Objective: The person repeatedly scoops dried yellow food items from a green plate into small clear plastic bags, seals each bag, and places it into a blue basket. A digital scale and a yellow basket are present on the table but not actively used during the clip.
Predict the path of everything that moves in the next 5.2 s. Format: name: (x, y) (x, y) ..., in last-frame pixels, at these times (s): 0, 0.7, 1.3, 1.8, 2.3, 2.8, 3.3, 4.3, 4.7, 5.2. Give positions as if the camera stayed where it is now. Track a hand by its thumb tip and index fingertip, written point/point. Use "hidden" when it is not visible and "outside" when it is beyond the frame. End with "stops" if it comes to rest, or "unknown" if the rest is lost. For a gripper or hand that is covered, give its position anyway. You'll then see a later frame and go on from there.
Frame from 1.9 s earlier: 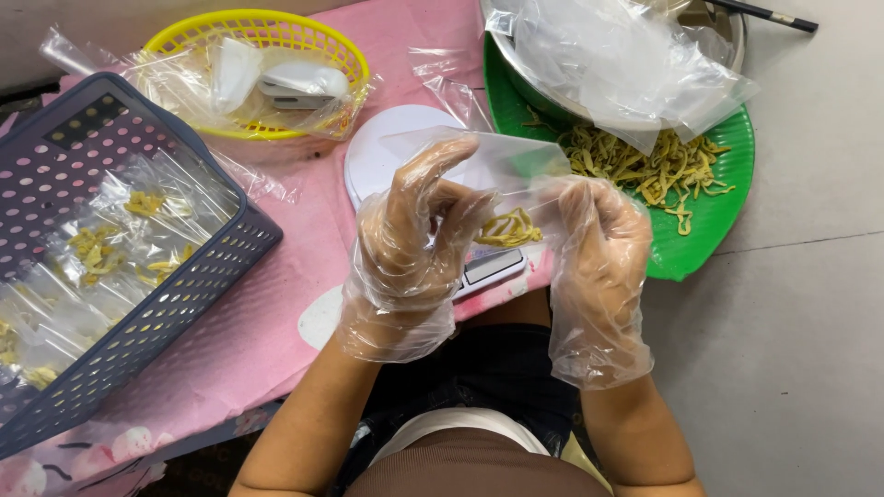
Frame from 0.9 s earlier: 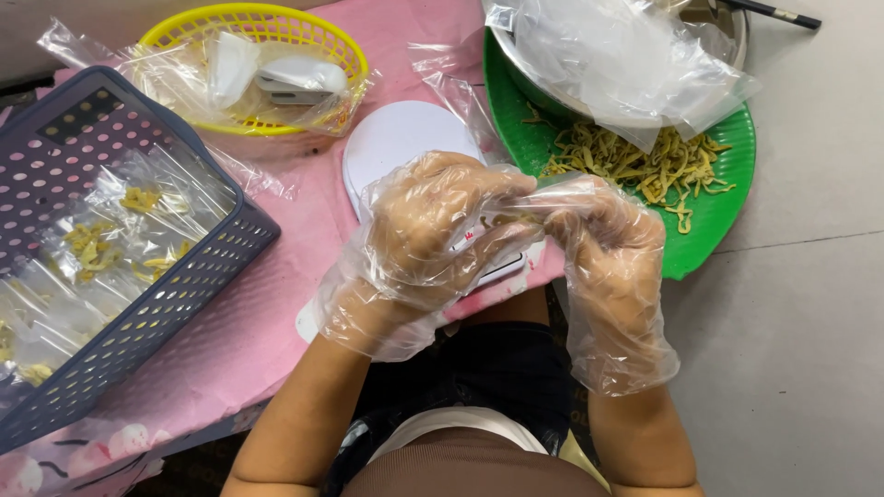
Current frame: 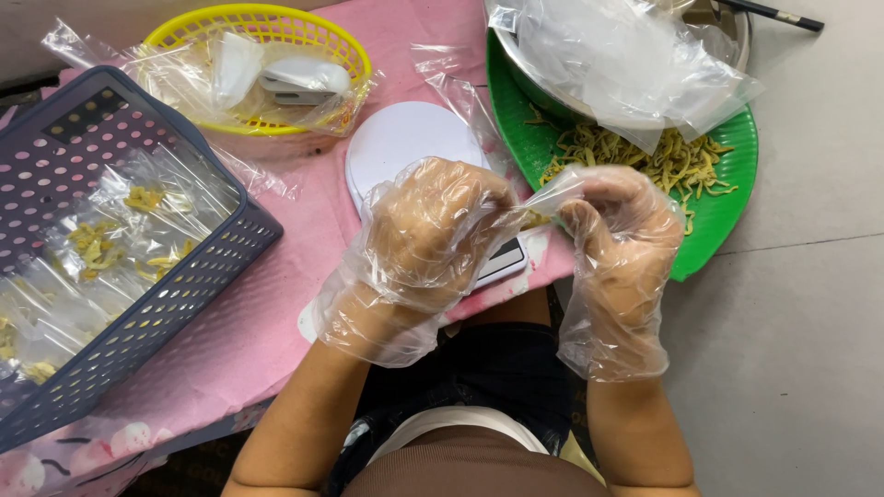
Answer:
clear plastic bag of yellow strips: (532, 210) (529, 201) (532, 188) (550, 180) (534, 182) (527, 184) (527, 184) (528, 199) (515, 211) (513, 203)
left hand: (495, 206)/(504, 207) (514, 205)/(495, 185) (512, 204)/(505, 172) (506, 199)/(503, 166) (519, 197)/(513, 159) (516, 189)/(522, 170) (517, 197)/(524, 178) (498, 190)/(545, 167) (500, 170)/(522, 141) (486, 181)/(522, 155)
right hand: (565, 203)/(575, 192) (548, 194)/(548, 196) (533, 199)/(526, 186) (552, 192)/(548, 191) (536, 193)/(525, 195) (520, 195)/(524, 179) (519, 197)/(522, 185) (536, 209)/(553, 154) (521, 218)/(537, 155) (515, 207)/(509, 208)

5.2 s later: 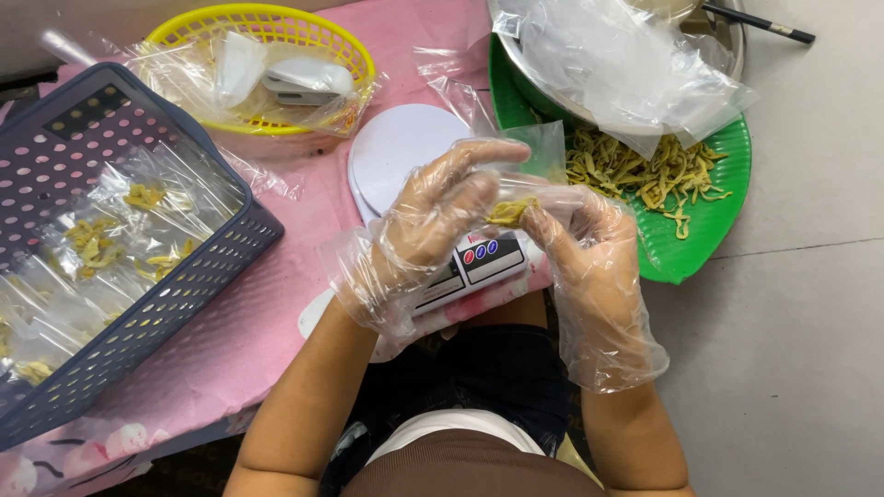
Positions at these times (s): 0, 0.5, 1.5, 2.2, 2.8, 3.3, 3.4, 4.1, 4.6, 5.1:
clear plastic bag of yellow strips: (517, 203) (520, 196) (516, 198) (506, 211) (516, 216) (516, 221) (516, 216) (508, 210) (506, 212) (488, 206)
left hand: (492, 180)/(526, 156) (508, 205)/(520, 153) (509, 201)/(500, 125) (521, 213)/(513, 135) (514, 230)/(520, 167) (531, 243)/(533, 178) (518, 236)/(525, 184) (500, 219)/(488, 203) (495, 218)/(488, 200) (459, 180)/(458, 181)
right hand: (518, 207)/(512, 207) (523, 203)/(541, 195) (518, 207)/(520, 188) (520, 210)/(521, 201) (522, 219)/(524, 223) (526, 225)/(518, 214) (524, 220)/(521, 219) (527, 204)/(533, 202) (518, 206)/(524, 190) (505, 201)/(507, 193)

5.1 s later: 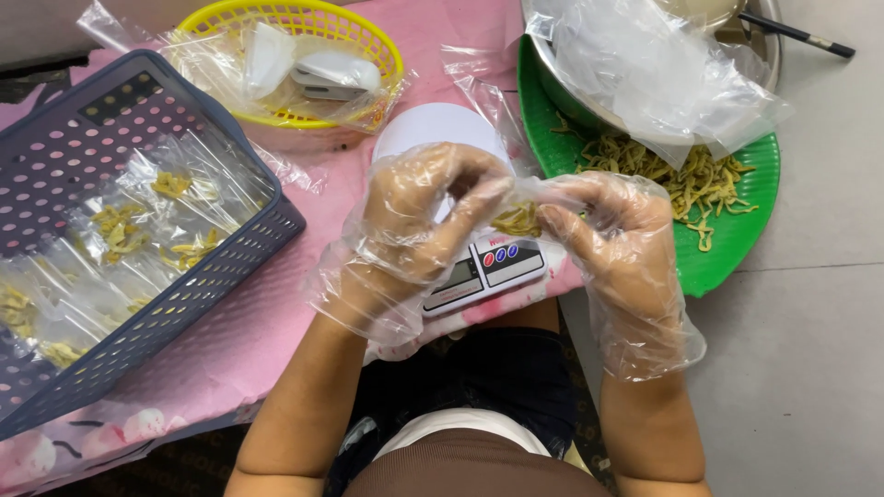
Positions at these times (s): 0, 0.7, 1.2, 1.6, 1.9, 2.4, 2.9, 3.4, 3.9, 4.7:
clear plastic bag of yellow strips: (522, 211) (397, 200) (128, 224) (90, 208) (76, 241) (126, 284) (158, 282) (164, 274) stops
left hand: (499, 185)/(496, 186) (397, 203)/(392, 206) (115, 211)/(120, 197) (76, 249)/(26, 192) (41, 307)/(16, 255) (68, 326)/(77, 354) (84, 340)/(112, 337) (74, 269)/(70, 229) (189, 202)/(182, 165) (225, 152)/(208, 114)
right hand: (539, 207)/(540, 199) (414, 216)/(414, 176) (100, 223)/(145, 203) (107, 189)/(105, 149) (109, 221)/(96, 193) (156, 249)/(157, 246) (178, 236)/(195, 251) (82, 238)/(100, 233) (300, 56)/(283, 44) (251, 123)/(259, 118)

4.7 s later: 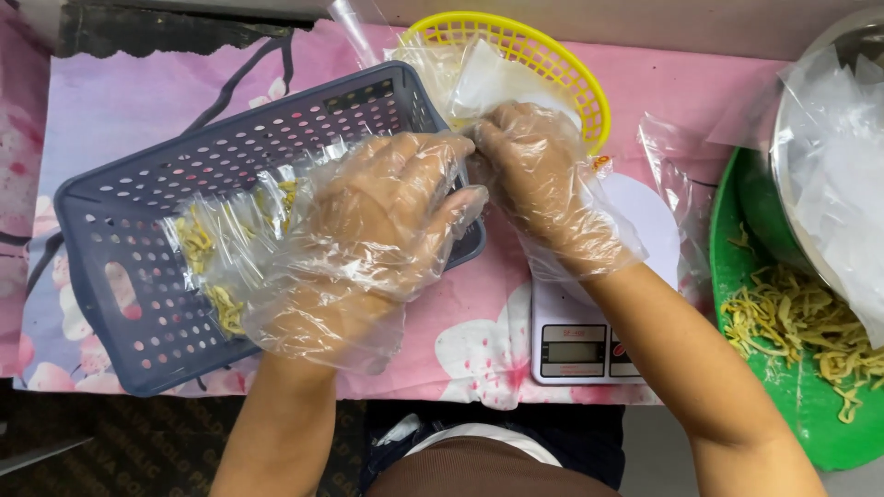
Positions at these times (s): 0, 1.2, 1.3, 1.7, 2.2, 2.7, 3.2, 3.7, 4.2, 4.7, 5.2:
small clear plastic bag: (474, 135) (776, 285) (802, 268) (768, 267) (739, 314) (830, 370) (754, 322) (722, 292) (712, 290) (729, 297) (709, 302)
left hand: (468, 189)/(458, 140) (713, 283)/(688, 279) (748, 284)/(708, 282) (743, 265)/(727, 279) (723, 336)/(688, 361) outside (851, 354)/(825, 344) (882, 380)/(857, 369) (836, 355)/(820, 354) (868, 362)/(843, 363) (833, 363)/(803, 362)
right hand: (469, 145)/(480, 143) (871, 271)/(834, 270) (883, 285)/(824, 268) (739, 327)/(737, 319) (832, 332)/(831, 356) (833, 343)/(806, 350) (834, 358)/(829, 355) (803, 366)/(809, 372) (867, 367)/(874, 380) (822, 382)/(842, 368) (783, 393)/(793, 387)

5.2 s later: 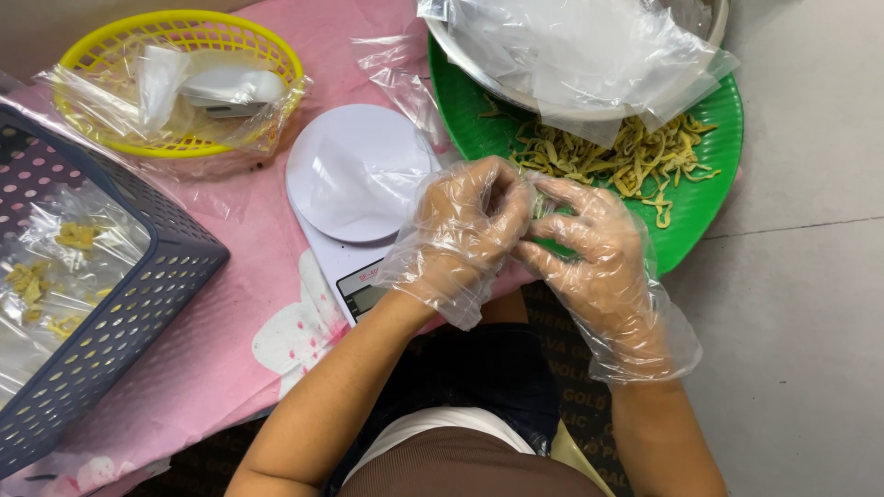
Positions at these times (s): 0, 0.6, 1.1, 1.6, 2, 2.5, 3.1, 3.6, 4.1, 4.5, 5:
small clear plastic bag: (403, 191) (405, 193) (399, 194) (391, 196) (391, 198) (409, 195) (432, 166) (466, 155) (462, 159) (442, 164) (430, 184)
pinch of dried yellow strips: hidden (574, 181) (568, 174) (575, 186) (602, 174) (571, 176) (572, 183) (576, 176) (571, 174) (555, 170) hidden
left hand: (528, 190)/(514, 202) (522, 182)/(512, 193) (516, 172)/(503, 185) (509, 171)/(497, 187) (516, 165)/(507, 187) (536, 173)/(534, 191) (559, 172)/(566, 181) (567, 200)/(554, 203) (576, 217)/(576, 210) (574, 198)/(568, 205) (560, 196)/(561, 191)
right hand: (511, 239)/(520, 228) (559, 203)/(581, 168) (582, 185)/(582, 175) (584, 193)/(589, 174) (624, 177)/(625, 162) (582, 182)/(580, 170) (560, 204)/(567, 187) (568, 190)/(567, 184) (573, 171)/(583, 169) (562, 183)/(570, 181) (550, 182)/(575, 166)

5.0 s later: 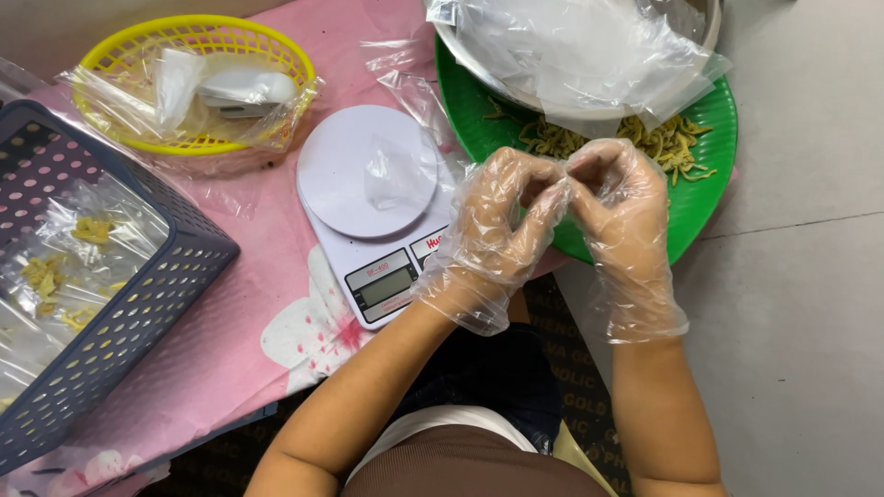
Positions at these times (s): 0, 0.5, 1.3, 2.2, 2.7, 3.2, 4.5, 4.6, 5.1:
small clear plastic bag: (435, 179) (433, 180) (526, 185) (547, 202) (518, 182) (504, 187) (509, 182) (506, 188) (494, 212)
pinch of dried yellow strips: hidden hidden (535, 194) (533, 253) (502, 224) (504, 236) (487, 251) (482, 258) (486, 273)
left hand: (562, 187)/(562, 183) (536, 163)/(534, 162) (503, 158)/(503, 156) (518, 228)/(525, 208) (484, 186)/(516, 179) (478, 180)/(508, 170) (484, 178)/(500, 175) (482, 180)/(496, 172) (499, 180)/(498, 127)
right hand: (551, 178)/(574, 163) (572, 175)/(597, 166) (582, 174)/(571, 167) (660, 125)/(652, 113) (593, 147)/(590, 94) (529, 189)/(524, 203) (512, 205)/(494, 194) (508, 211)/(494, 205) (523, 233)/(494, 236)

